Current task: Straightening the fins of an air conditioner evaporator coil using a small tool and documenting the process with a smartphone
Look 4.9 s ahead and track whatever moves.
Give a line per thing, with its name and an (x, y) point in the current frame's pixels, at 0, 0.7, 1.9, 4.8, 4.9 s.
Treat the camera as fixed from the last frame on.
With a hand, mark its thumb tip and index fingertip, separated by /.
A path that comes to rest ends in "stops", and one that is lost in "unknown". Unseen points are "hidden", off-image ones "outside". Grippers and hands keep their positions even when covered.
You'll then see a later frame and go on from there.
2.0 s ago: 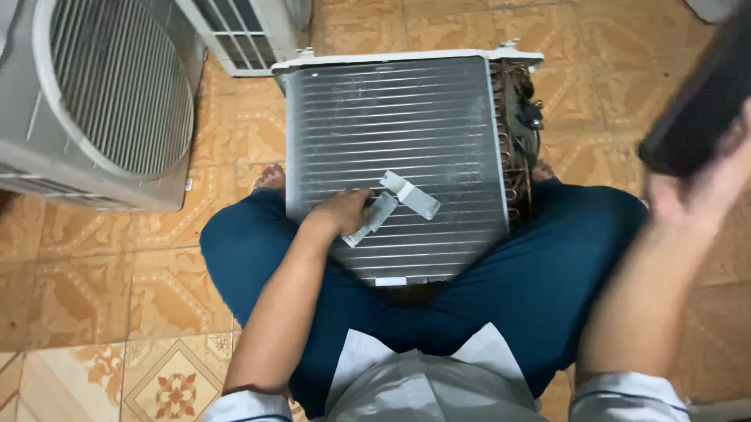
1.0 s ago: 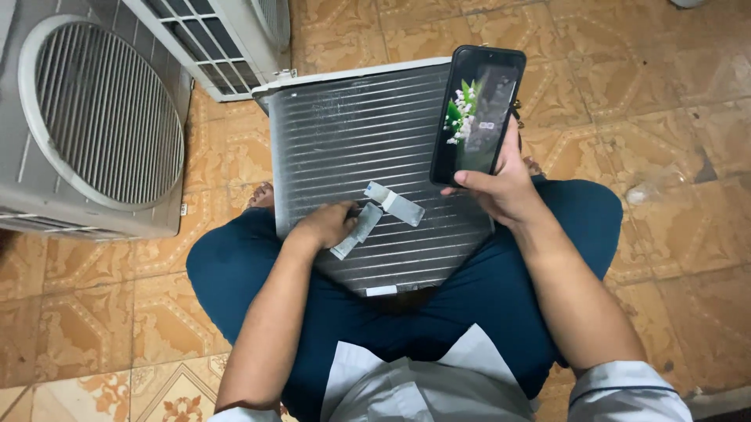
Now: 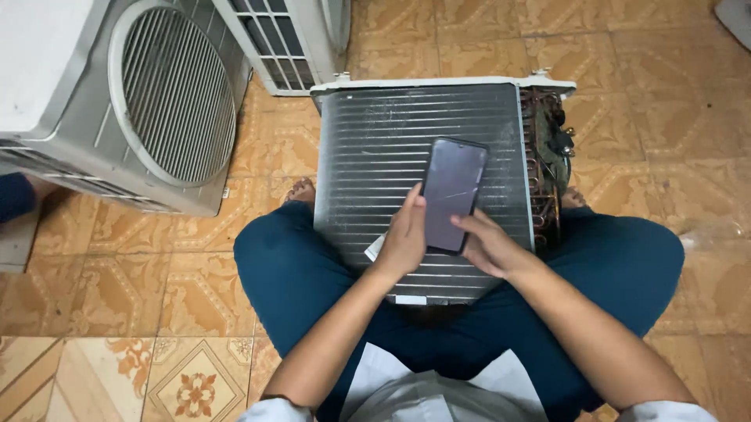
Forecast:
black smartphone: (453, 195) (514, 162) (727, 98) hidden hidden
left hand: (421, 198)/(424, 183) (456, 246)/(441, 228) (458, 277)/(461, 257) stops
right hand: (458, 220)/(439, 201) (527, 186)/(479, 171) (720, 118)/(724, 61) unknown

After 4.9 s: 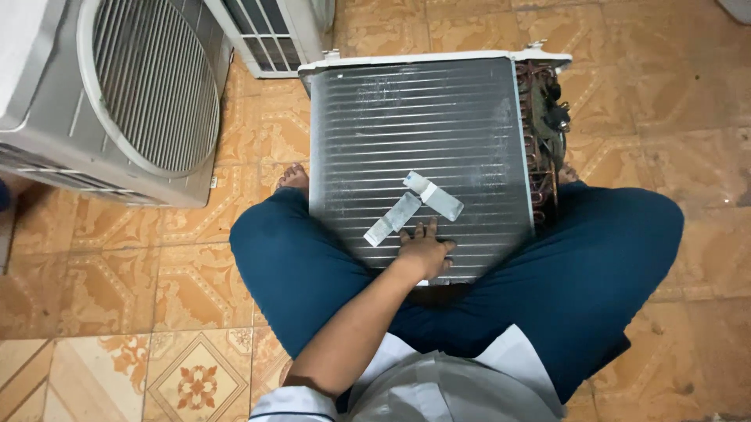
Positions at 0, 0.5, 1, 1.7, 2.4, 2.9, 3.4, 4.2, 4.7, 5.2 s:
black smartphone: hidden (653, 69) (615, 86) (577, 95) (563, 95) (565, 90) (562, 100) (547, 104) (538, 116) (543, 115)
right hand: (749, 76)/outside (591, 129)/(627, 98) (563, 136)/(608, 98) (559, 153)/(578, 97) (544, 169)/(559, 104) (531, 164)/(559, 107) (546, 147)/(560, 95) (540, 135)/(585, 82) (587, 116)/(583, 101) (588, 113)/(593, 91)

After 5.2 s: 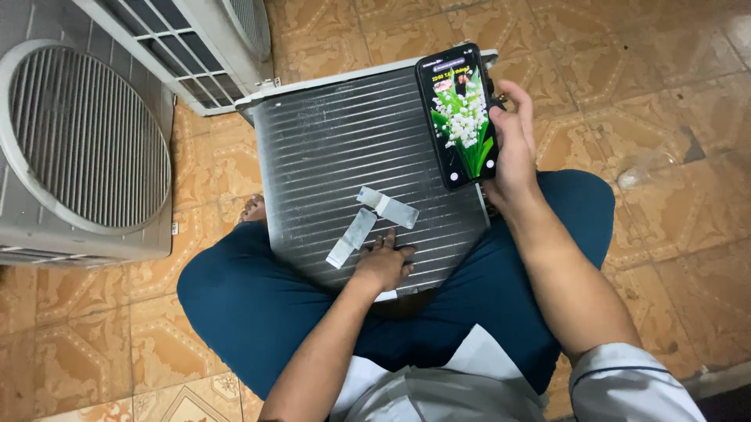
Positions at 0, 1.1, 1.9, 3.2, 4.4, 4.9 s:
right hand: (496, 108)/(498, 86) (496, 111)/(502, 84) (474, 129)/(474, 84) (460, 136)/(475, 98) (462, 133)/(464, 100) (454, 140)/(457, 101)

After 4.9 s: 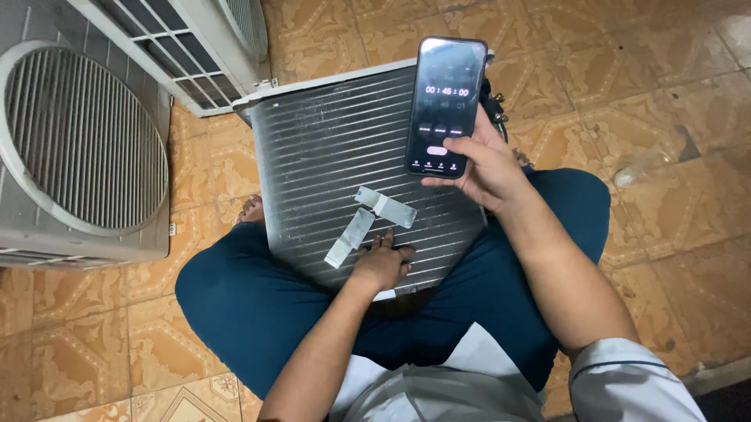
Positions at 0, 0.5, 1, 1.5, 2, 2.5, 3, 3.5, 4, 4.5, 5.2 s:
black smartphone: (446, 108) (454, 118) (457, 115) (455, 120) (455, 117) (453, 119) (455, 118) stops
right hand: (450, 144)/(452, 105) (440, 149)/(455, 109) (466, 116)/(459, 113) (457, 126)/(455, 125) (452, 129)/(454, 124) (447, 131)/(449, 128) (451, 133)/(452, 127) (451, 128)/(451, 125) (451, 126)/(451, 126) (459, 113)/(451, 129) (458, 116)/(452, 131)

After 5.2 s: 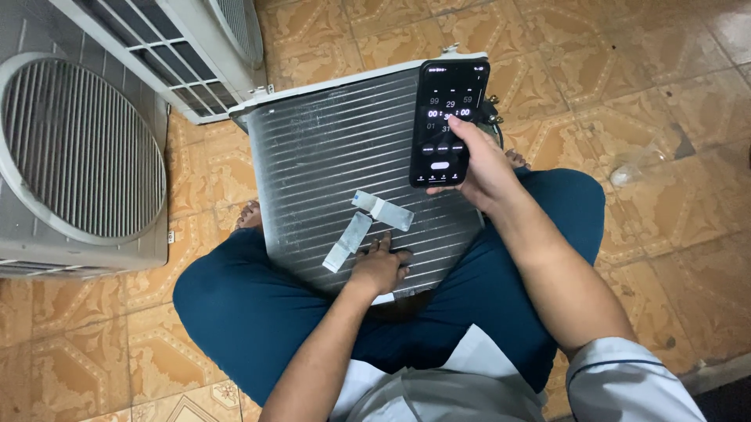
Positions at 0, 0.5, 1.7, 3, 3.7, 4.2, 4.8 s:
black smartphone: (449, 123) (448, 122) (443, 119) (608, 72) (592, 314) (588, 311) hidden
flat metal strip tool: (347, 241) (347, 241) (347, 241) (347, 241) (343, 243) (338, 231) (332, 214)
left hand: (407, 270)/(408, 258) (408, 270)/(410, 256) (409, 269)/(410, 256) (408, 268)/(410, 251) (372, 232)/(365, 225) (345, 241)/(344, 220) (333, 232)/(345, 197)
right hand: (449, 117)/(444, 132) (446, 130)/(445, 128) (430, 150)/(438, 130) (662, 83)/(582, 42) (557, 325)/(553, 338) (588, 353)/(586, 356) (635, 132)/(624, 121)

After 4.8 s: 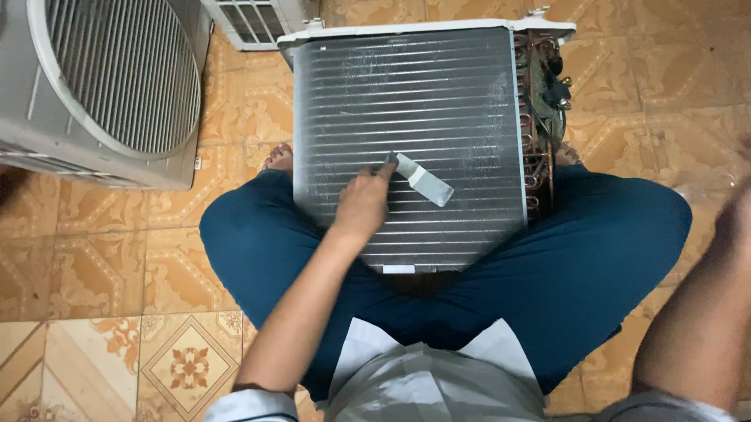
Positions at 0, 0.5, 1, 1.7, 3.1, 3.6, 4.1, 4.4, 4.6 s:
flat metal strip tool: (375, 176) (367, 167) (367, 174) (373, 175) (380, 172) (380, 176) (391, 176) (403, 181) (405, 187)
bent notched metal strip tool: (422, 179) (422, 179) (422, 179) (422, 179) (407, 167) (435, 183) (475, 184) (478, 175) (456, 182)
left hand: (371, 195)/(390, 161) (364, 197)/(377, 166) (368, 197)/(370, 177) (374, 197)/(378, 181) (367, 192)/(370, 167) (367, 191)/(372, 169) (371, 192)/(378, 185) (382, 194)/(387, 187) (384, 202)/(388, 188)
right hand: (739, 154)/(727, 139) (733, 162)/(736, 171) unknown

